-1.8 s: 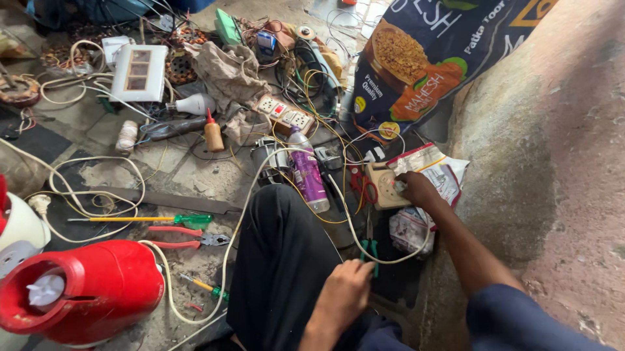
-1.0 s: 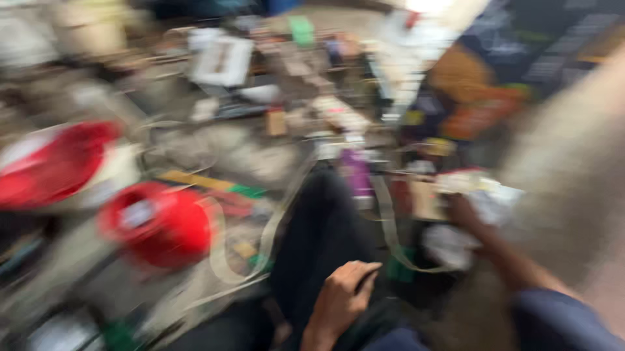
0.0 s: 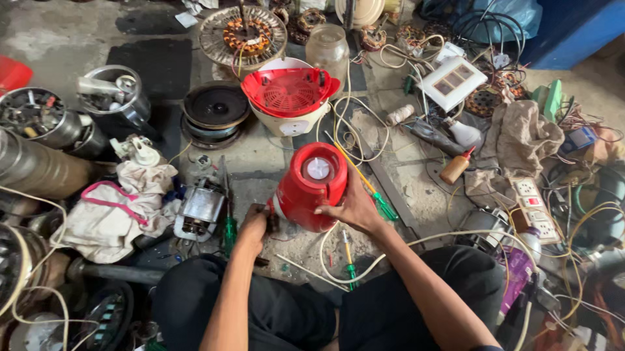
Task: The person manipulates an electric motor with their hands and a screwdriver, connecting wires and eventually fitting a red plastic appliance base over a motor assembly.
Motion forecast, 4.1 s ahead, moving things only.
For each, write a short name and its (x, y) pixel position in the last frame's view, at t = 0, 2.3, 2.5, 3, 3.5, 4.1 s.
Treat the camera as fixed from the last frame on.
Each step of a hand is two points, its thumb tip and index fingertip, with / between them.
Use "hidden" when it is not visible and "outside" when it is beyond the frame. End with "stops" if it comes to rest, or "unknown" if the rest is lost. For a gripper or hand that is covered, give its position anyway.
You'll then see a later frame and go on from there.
left hand: (268, 209)/(269, 210) (257, 203)/(261, 211) (260, 206)/(265, 214) (262, 209)/(270, 212) stops
right hand: (316, 213)/(341, 154) outside outside outside (497, 240)/(508, 228) (312, 221)/(342, 161)

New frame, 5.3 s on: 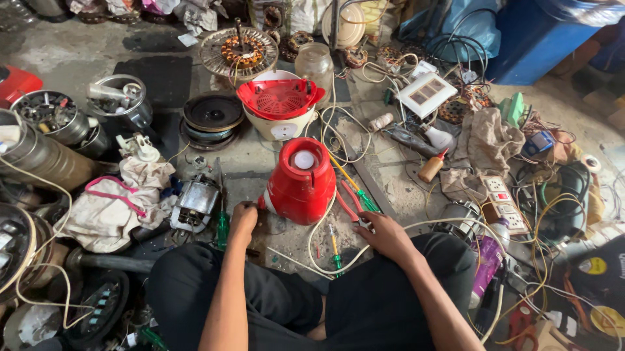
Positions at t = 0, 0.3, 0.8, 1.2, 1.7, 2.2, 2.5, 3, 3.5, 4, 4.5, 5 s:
right hand: (356, 229)/(361, 217) (354, 231)/(359, 218) (352, 231)/(357, 219) (351, 231)/(356, 218) (352, 233)/(357, 219) (320, 211)/(345, 162) (297, 197)/(325, 146) (296, 194)/(323, 146) (297, 197)/(324, 148) (328, 226)/(346, 191) (313, 226)/(336, 186) (310, 231)/(335, 187)

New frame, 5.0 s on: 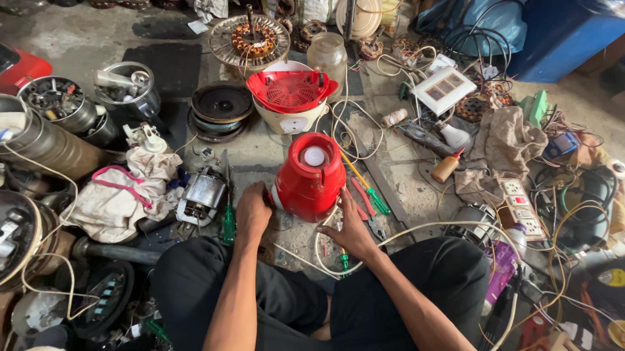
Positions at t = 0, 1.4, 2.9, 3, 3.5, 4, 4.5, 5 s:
right hand: (317, 231)/(344, 186) (333, 226)/(335, 220) (329, 227)/(331, 223) (329, 228)/(331, 224) (328, 228)/(331, 224) (322, 233)/(337, 196) (322, 226)/(345, 187) (320, 228)/(344, 187)

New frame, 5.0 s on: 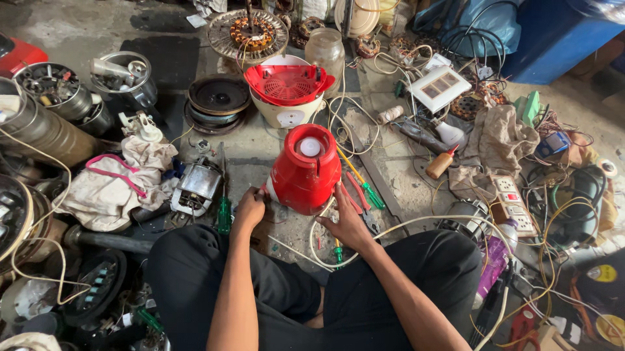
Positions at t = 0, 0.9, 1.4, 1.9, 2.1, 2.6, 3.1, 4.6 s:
right hand: (316, 220)/(341, 180) (320, 216)/(339, 180) (320, 213)/(340, 180) (314, 205)/(345, 165) (315, 193)/(345, 148) (312, 194)/(333, 142) stops

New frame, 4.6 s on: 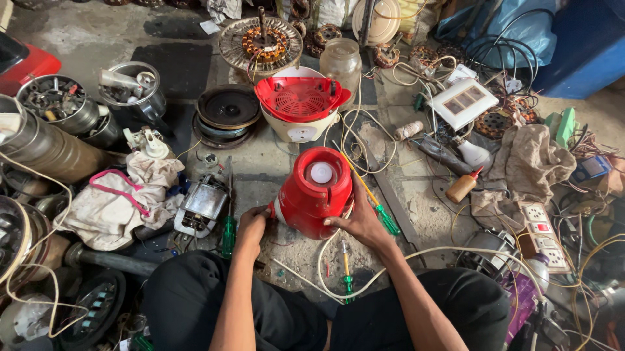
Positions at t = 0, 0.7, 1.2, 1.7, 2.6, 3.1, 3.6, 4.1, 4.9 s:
right hand: (323, 225)/(349, 168) (322, 226)/(349, 169) (323, 227)/(349, 170) (325, 228)/(349, 172) (357, 263)/(360, 249) stops

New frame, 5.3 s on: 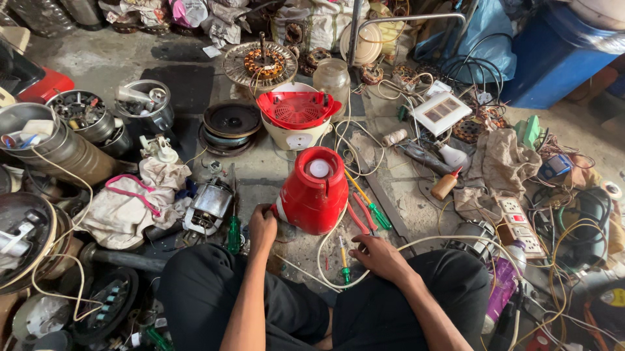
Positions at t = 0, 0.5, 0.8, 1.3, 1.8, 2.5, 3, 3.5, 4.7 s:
left hand: (268, 211)/(270, 206) (270, 212)/(272, 209) (270, 210)/(273, 210) (269, 210)/(271, 210) (270, 208)/(270, 210) (266, 203)/(266, 210) (268, 203)/(265, 205) (268, 204)/(265, 204) (269, 207)/(275, 217)
right hand: (351, 252)/(354, 239) (309, 200)/(346, 153) (305, 194)/(340, 154) stops

